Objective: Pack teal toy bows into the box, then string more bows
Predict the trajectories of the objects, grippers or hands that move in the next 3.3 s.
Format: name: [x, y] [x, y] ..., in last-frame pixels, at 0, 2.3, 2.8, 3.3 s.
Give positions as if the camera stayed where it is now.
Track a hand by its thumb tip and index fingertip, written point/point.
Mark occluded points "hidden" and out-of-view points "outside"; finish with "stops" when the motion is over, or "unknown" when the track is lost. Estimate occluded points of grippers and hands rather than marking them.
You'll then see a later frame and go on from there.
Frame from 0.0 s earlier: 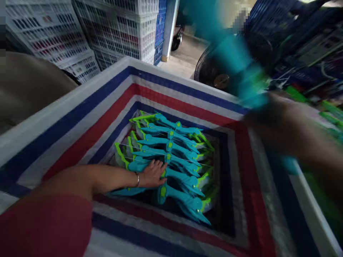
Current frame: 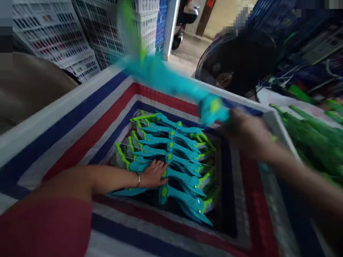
teal and green toy bow: hidden hidden [180, 131] [171, 143]
left hand: [166, 179]/[167, 163] [171, 161]/[174, 153] stops

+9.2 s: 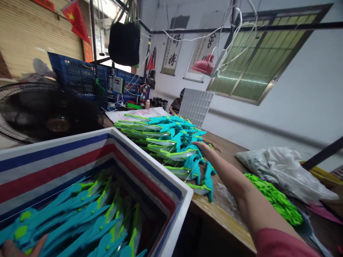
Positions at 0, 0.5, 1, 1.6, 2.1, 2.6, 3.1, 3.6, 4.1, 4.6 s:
teal and green toy bow: [209, 171] [211, 166] [184, 157] hidden outside [23, 212] [23, 213] [26, 213] [22, 214] [22, 214]
right hand: [191, 141]/[191, 145] [206, 166]/[208, 169] unknown

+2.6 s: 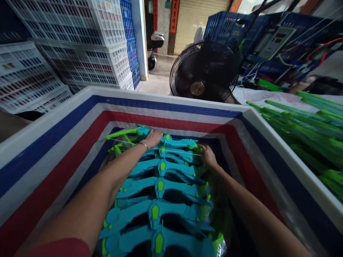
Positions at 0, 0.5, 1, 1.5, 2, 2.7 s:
left hand: [160, 141]/[162, 137] [161, 149]/[159, 145] [164, 153]/[161, 145] [164, 154]/[164, 144] [161, 155]/[164, 148] [161, 155]/[166, 146]
right hand: [202, 152]/[198, 145] [199, 147]/[195, 140] [200, 148]/[196, 141] [173, 160]/[172, 143] [160, 153]/[165, 143] [157, 154]/[165, 144]

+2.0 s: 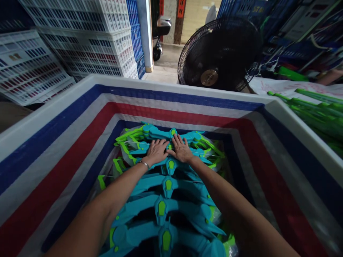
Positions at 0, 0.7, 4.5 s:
left hand: [168, 150]/[170, 142] [167, 150]/[173, 140] [189, 197]/[191, 183]

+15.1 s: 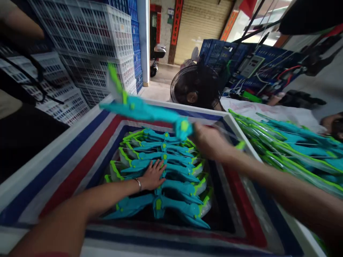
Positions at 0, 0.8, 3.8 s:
teal and green toy bow: [183, 127] [163, 157] [163, 156]
left hand: [163, 179]/[166, 165] [164, 179]/[165, 167] [168, 162]/[170, 153]
right hand: [187, 139]/[190, 136] [172, 156]/[170, 156] unknown

